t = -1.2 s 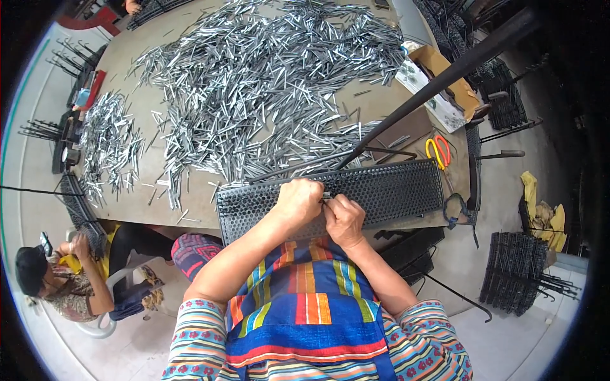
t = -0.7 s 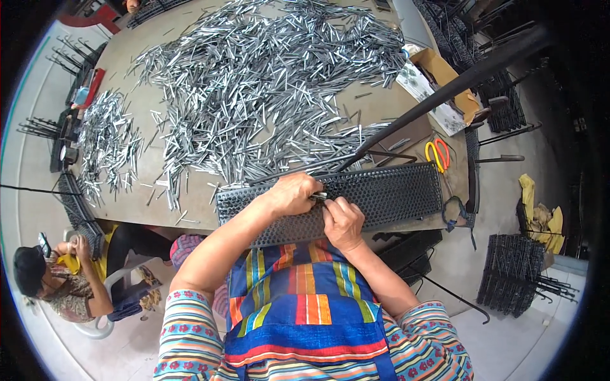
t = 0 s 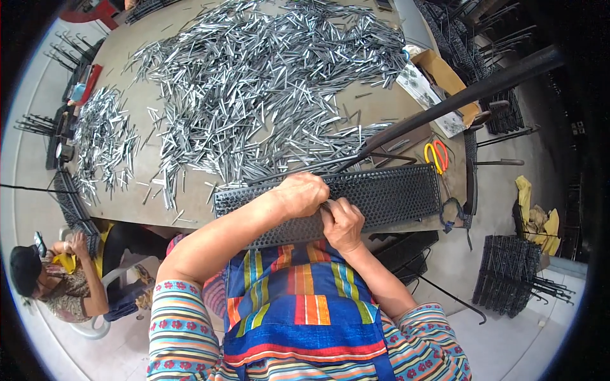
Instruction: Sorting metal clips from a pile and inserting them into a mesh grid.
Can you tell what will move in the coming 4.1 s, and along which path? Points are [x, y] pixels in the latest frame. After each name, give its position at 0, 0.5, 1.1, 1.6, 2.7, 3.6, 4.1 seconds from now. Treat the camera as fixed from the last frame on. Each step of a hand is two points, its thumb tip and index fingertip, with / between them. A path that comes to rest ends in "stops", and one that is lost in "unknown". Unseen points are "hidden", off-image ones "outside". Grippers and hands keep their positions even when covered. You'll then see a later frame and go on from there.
bunch of thin metal clips: hidden hidden hidden hidden [307, 251] [285, 246] [265, 254]
left hand: [312, 202]/[311, 199] [312, 203]/[311, 200] [310, 206]/[310, 199] [314, 200]/[315, 194] [312, 263]/[317, 255] [294, 252]/[298, 246] [274, 258]/[275, 254]
right hand: [326, 211]/[328, 205] [327, 209]/[328, 205] [327, 209]/[328, 204] [336, 205]/[337, 199] [339, 193]/[340, 190] [303, 231]/[301, 227] [258, 217]/[256, 213]

